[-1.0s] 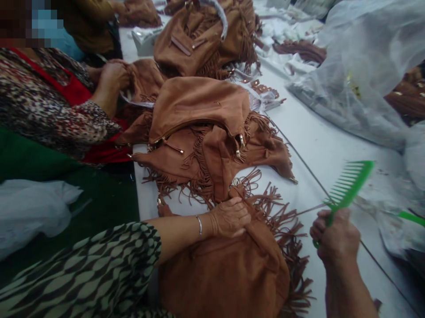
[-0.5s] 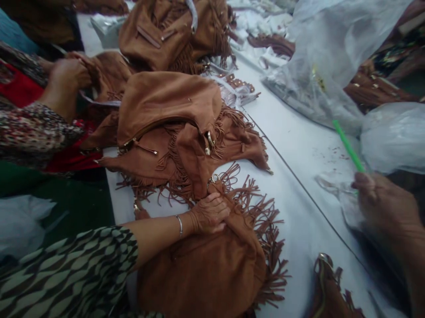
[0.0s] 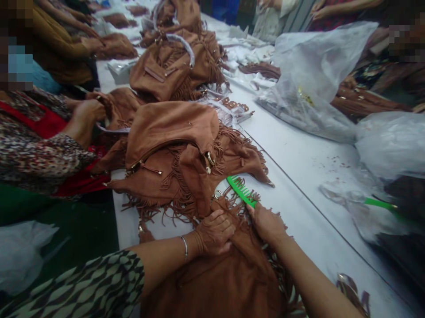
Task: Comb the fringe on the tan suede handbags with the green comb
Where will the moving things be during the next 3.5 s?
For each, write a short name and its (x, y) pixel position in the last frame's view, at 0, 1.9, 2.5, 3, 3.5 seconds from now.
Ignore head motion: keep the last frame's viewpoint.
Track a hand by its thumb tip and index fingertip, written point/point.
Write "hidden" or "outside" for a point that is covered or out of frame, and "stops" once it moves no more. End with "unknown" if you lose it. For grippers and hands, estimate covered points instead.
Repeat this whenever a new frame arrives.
green wide-tooth comb: (242, 193) (327, 231) (279, 215) (244, 215) (289, 257)
tan suede fringed handbag: (222, 274) (223, 291) (224, 290) (232, 281) (219, 289)
right hand: (249, 205)/(255, 211) (310, 255)/(303, 269) (294, 235)/(287, 242) (255, 233)/(257, 237) (302, 288)/(291, 301)

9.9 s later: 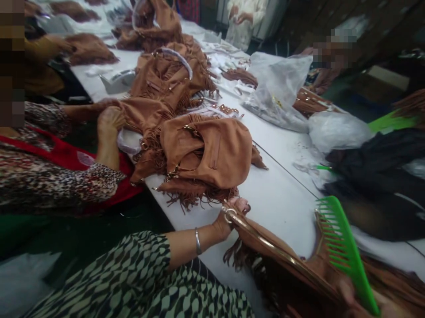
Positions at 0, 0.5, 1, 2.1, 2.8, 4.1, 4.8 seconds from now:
green wide-tooth comb: hidden (267, 234) (258, 182) (303, 191) (329, 201) (289, 186) (282, 188)
tan suede fringed handbag: (289, 274) (275, 258) (268, 255) (298, 283) (317, 299) (298, 280) (294, 283)
left hand: (246, 200)/(249, 203) (221, 208)/(218, 206) (241, 210)/(237, 206) (283, 229)/(280, 212) (296, 241)/(286, 231) (266, 210)/(264, 212) (261, 210)/(255, 215)

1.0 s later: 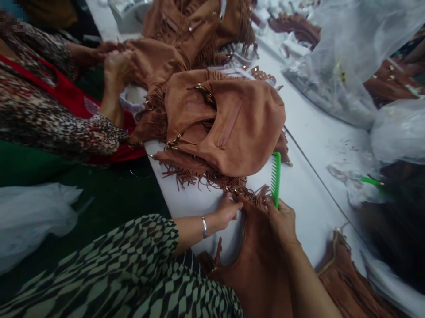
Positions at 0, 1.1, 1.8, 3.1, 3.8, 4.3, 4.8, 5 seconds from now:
green wide-tooth comb: (276, 179) (347, 212) (402, 248) (328, 200) (313, 199) (290, 191) (265, 188) (241, 191)
tan suede fringed handbag: (259, 265) outside outside outside outside (281, 316) (276, 298) (275, 298)
left hand: (242, 204)/(239, 199) (292, 249)/(294, 226) (310, 278)/(296, 257) (276, 221)/(272, 222) (268, 219)/(258, 221) (262, 217)/(253, 216) (243, 207)/(237, 209) (239, 205)/(236, 209)
right hand: (265, 196)/(262, 198) (313, 232)/(310, 235) (319, 269)/(313, 257) (282, 228)/(279, 225) (269, 227)/(269, 222) (259, 217)/(258, 212) (249, 214)/(247, 210) (241, 217)/(244, 219)

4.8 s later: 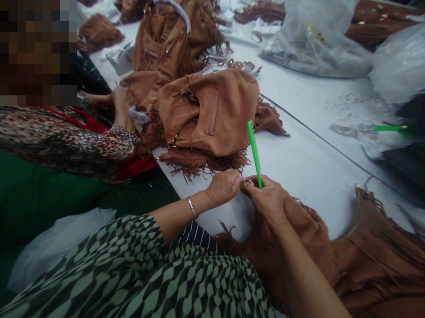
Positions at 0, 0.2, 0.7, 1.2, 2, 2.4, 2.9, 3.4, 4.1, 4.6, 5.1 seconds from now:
green wide-tooth comb: (254, 155) (236, 165) (229, 164) (242, 163) (277, 154) (275, 157) (245, 162) (243, 167) (286, 155) (318, 126) (330, 128)
tan suede fringed handbag: (286, 247) (285, 248) (286, 247) (286, 243) (276, 254) (273, 261) (274, 254) (272, 252) (273, 253) (278, 243) (277, 233)
right hand: (245, 180)/(246, 180) (240, 186)/(245, 189) (239, 187)/(243, 190) (238, 187)/(242, 189) (259, 197)/(265, 192) (256, 196)/(260, 196) (247, 196)/(249, 197) (245, 199)/(247, 200) (260, 198)/(265, 197) (274, 169)/(280, 170) (293, 155)/(302, 157)

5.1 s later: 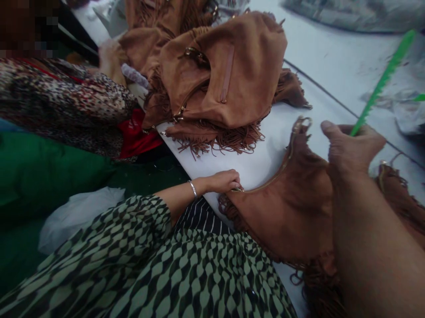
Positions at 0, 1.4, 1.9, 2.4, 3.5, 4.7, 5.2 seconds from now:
green wide-tooth comb: (383, 83) (258, 159) (261, 158) (262, 158) (256, 160) (259, 163) (249, 166)
tan suede fringed handbag: (292, 208) (289, 196) (291, 194) (293, 194) (292, 194) (290, 192) (288, 192)
left hand: (237, 186)/(238, 186) (240, 177)/(239, 180) (241, 175)/(239, 180) (243, 184)/(245, 181) (242, 190)/(243, 186) (242, 182)/(240, 186) (230, 179)/(228, 184)
right hand: (324, 123)/(333, 126) (243, 183)/(248, 190) (244, 181)/(248, 189) (246, 182)/(251, 190) (242, 187)/(246, 193) (241, 189)/(245, 196) (234, 191)/(237, 194)

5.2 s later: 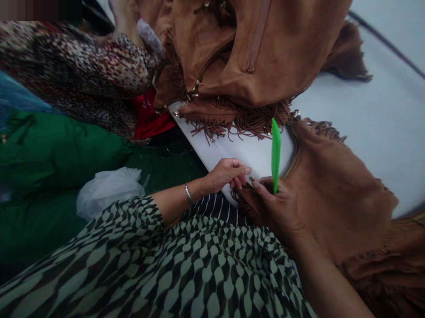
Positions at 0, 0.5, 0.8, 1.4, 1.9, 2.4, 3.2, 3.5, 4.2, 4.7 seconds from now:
green wide-tooth comb: (276, 155) (282, 154) (286, 150) (297, 148) (297, 148) (289, 151) (305, 147) (303, 149) (306, 152) (353, 151)
left hand: (252, 169)/(247, 174) (259, 174)/(253, 177) (263, 175)/(256, 179) (263, 170)/(259, 174) (258, 171)/(254, 175) (257, 173)/(255, 177) (252, 167)/(249, 171) (255, 167)/(250, 171) (186, 164)/(182, 168) (247, 195)/(248, 189)
right hand: (255, 182)/(258, 186) (258, 182)/(261, 186) (259, 178)/(262, 183) (267, 176)/(268, 183) (263, 177)/(266, 182) (266, 178)/(264, 185) (266, 175)/(262, 178) (266, 177)/(264, 178) (274, 174)/(276, 175) (293, 175)/(295, 178)

